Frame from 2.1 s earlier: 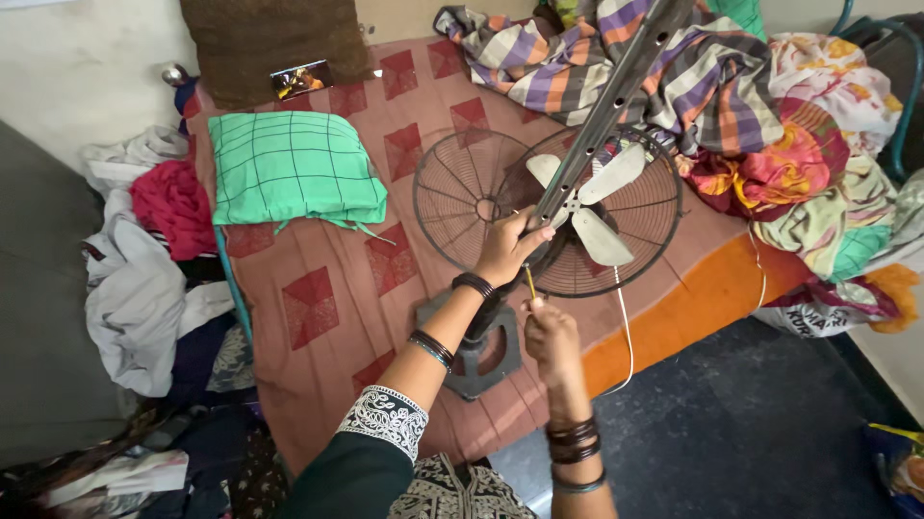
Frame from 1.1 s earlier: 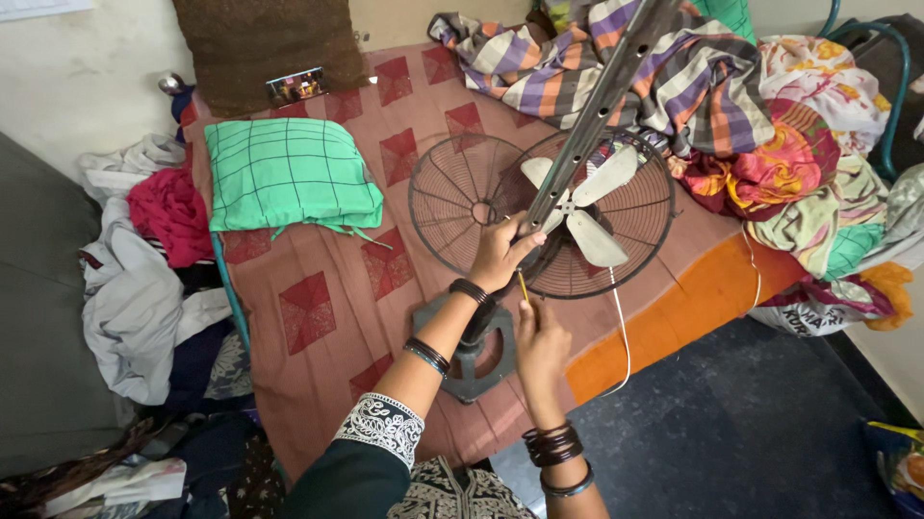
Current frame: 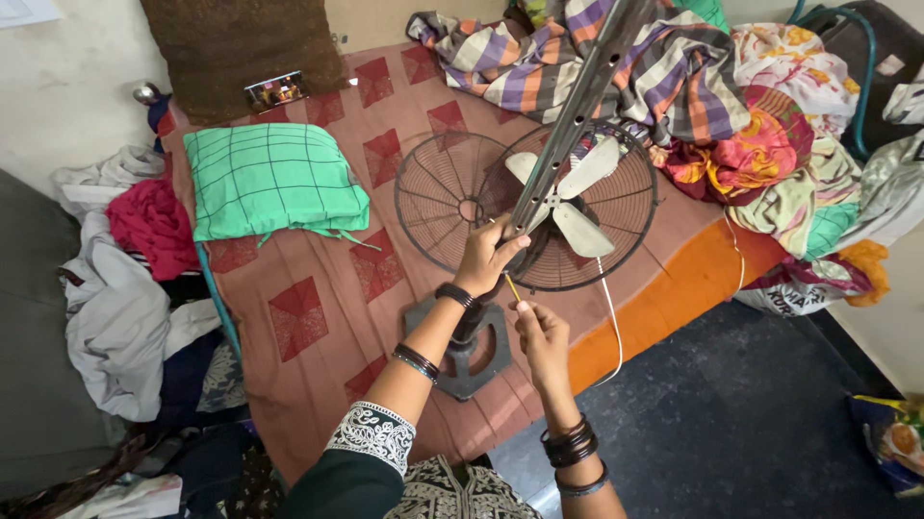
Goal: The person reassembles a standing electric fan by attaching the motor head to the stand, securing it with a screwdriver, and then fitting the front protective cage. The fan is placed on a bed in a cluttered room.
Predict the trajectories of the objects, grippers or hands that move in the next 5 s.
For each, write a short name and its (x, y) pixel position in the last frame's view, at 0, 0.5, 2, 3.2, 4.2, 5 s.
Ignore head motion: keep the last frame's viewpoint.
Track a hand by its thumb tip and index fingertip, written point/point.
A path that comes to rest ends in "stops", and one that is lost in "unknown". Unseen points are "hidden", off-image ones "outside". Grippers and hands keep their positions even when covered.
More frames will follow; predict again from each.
metal fan stand with base: (528, 202) (526, 201) (527, 208) (503, 206) (508, 174) (535, 165)
yellow screwdriver: (517, 296) (514, 295) (512, 297) (575, 318) (543, 303) (543, 303)
left hand: (529, 236)/(519, 229) (525, 237)/(520, 226) (526, 242)/(518, 229) (516, 240)/(508, 232) (527, 192)/(501, 190) (547, 180)/(528, 187)
right hand: (521, 305)/(510, 306) (511, 309)/(522, 309) (518, 308)/(506, 320) (560, 304)/(559, 298) (608, 226)/(582, 224) (583, 207)/(571, 202)

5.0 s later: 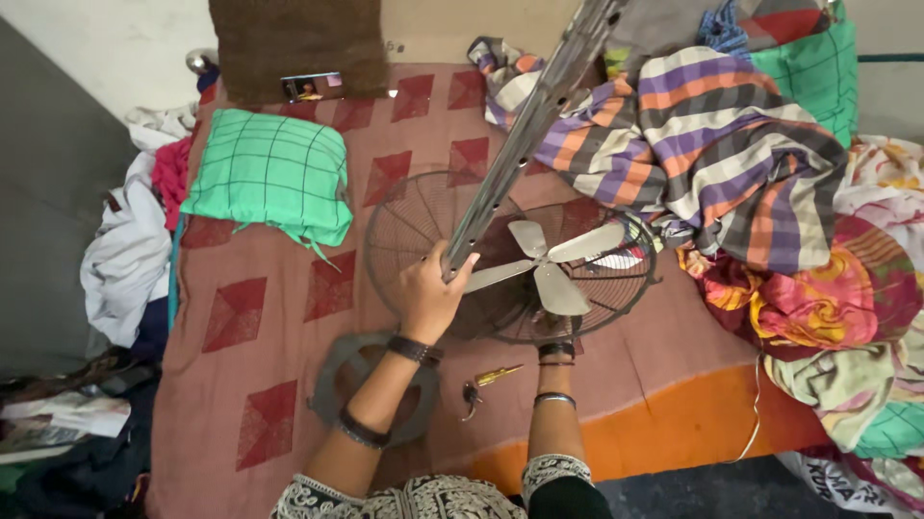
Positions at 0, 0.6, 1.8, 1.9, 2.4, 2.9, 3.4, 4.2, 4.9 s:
metal fan stand with base: (469, 234) (458, 232) (388, 278) (386, 274) (390, 280) (399, 264) (388, 271) (384, 292) (348, 379)
fan motor head with blades and rear cage: (552, 268) (552, 260) (689, 154) (724, 79) outside outside outside outside outside
left hand: (475, 254)/(456, 254) (462, 260)/(443, 265) (400, 308)/(382, 314) (397, 306)/(383, 314) (401, 315)/(397, 310) (405, 306)/(390, 313) (406, 296)/(389, 307) (400, 301)/(402, 298) (407, 310)/(400, 309)
right hand: (572, 285)/(563, 274) (556, 276)/(552, 279) (660, 222)/(624, 238) (687, 183)/(641, 213) outside outside (341, 78)/(347, 71) (347, 100)/(340, 124) (375, 142)/(366, 142)

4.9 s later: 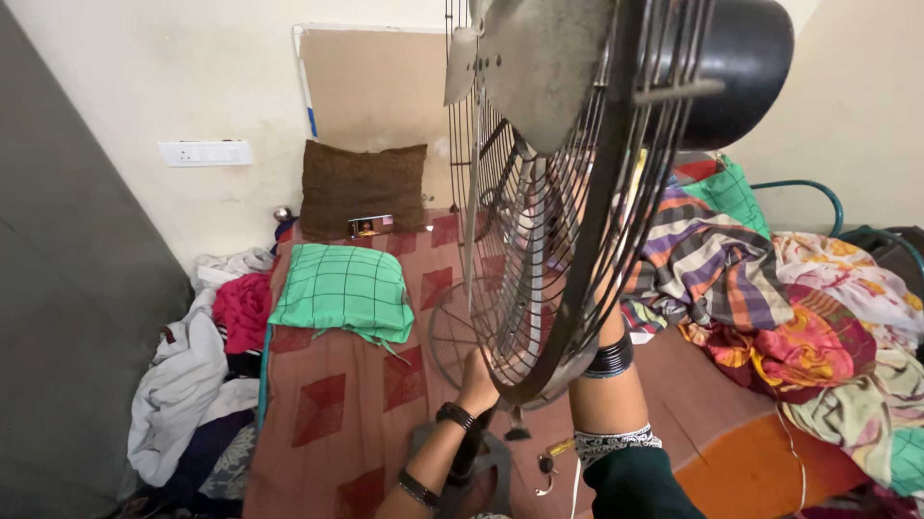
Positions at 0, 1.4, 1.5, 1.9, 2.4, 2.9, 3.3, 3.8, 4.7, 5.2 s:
metal fan stand with base: (476, 425) (465, 445) (464, 447) (479, 415) (509, 327) (515, 331) (515, 335) stops
fan motor head with blades and rear cage: (606, 94) (615, 101) (613, 104) (561, 103) (543, 97) (549, 95) (548, 103) (546, 116) (546, 113) (537, 123)
left hand: (519, 356)/(510, 360) (513, 362)/(500, 358) (516, 360)/(503, 370) (508, 354)/(494, 341) (524, 355)/(506, 371) (529, 352)/(513, 363) (529, 361)/(517, 366) (526, 353)/(516, 353) (530, 363)/(506, 377) (529, 360)/(508, 372)
right hand: (579, 199)/(562, 204) (592, 173)/(575, 170) (590, 172)/(574, 173) (566, 174)/(554, 177) (549, 166)/(545, 169) (558, 157)/(567, 175) (557, 181)/(552, 177) (545, 177)/(544, 181) (564, 182)/(547, 179) (554, 184)/(557, 207)

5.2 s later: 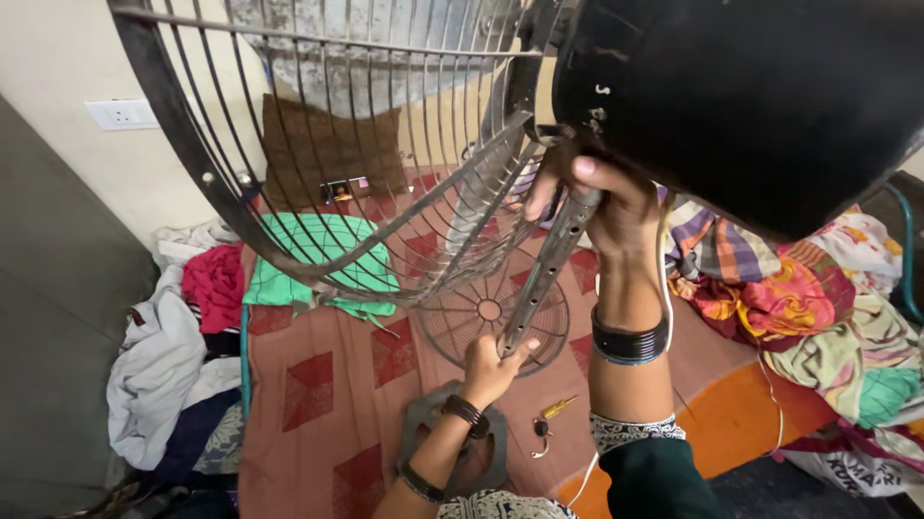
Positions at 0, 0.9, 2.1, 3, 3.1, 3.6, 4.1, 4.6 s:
fan motor head with blades and rear cage: (563, 79) (565, 98) (570, 124) (581, 117) (581, 114) (581, 115) (545, 175) (545, 216)
right hand: (586, 160)/(585, 186) (590, 166)/(578, 163) (628, 211)/(576, 191) (600, 204)/(584, 185) (601, 207)/(582, 193) (589, 188)/(574, 199) (553, 252)/(566, 241) (543, 280)/(542, 300)

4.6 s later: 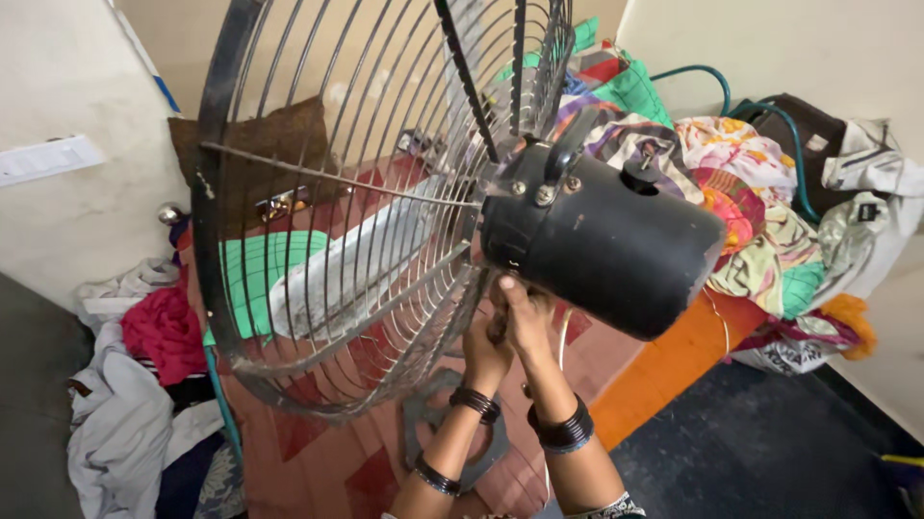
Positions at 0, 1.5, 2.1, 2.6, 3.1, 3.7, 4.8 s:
metal fan stand with base: (497, 326) (506, 333) (492, 311) (493, 296) (494, 312) stops
fan motor head with blades and rear cage: (494, 216) (494, 216) (444, 175) (443, 151) (456, 192) (486, 205) (513, 208)
left hand: (505, 329)/(499, 337) (526, 327)/(509, 346) (517, 304)/(499, 326) (519, 294)/(503, 315) (516, 312)/(505, 324) stops
right hand: (506, 278)/(510, 296) (541, 384)/(532, 371) (524, 377)/(523, 377) (513, 376)/(505, 371) (527, 345)/(527, 337) (524, 311)/(534, 308) (506, 296)/(519, 302)

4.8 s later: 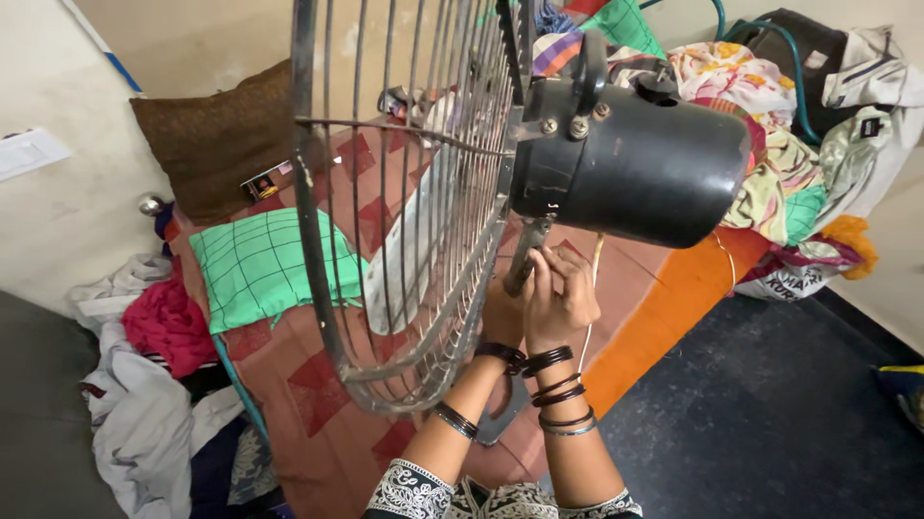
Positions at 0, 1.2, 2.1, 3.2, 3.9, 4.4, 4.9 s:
right hand: (535, 250)/(550, 255) (531, 249)/(544, 255) (525, 249)/(544, 260) (529, 254)/(541, 258) (532, 239)/(535, 217) (527, 244)/(550, 247) (540, 252)/(548, 252)

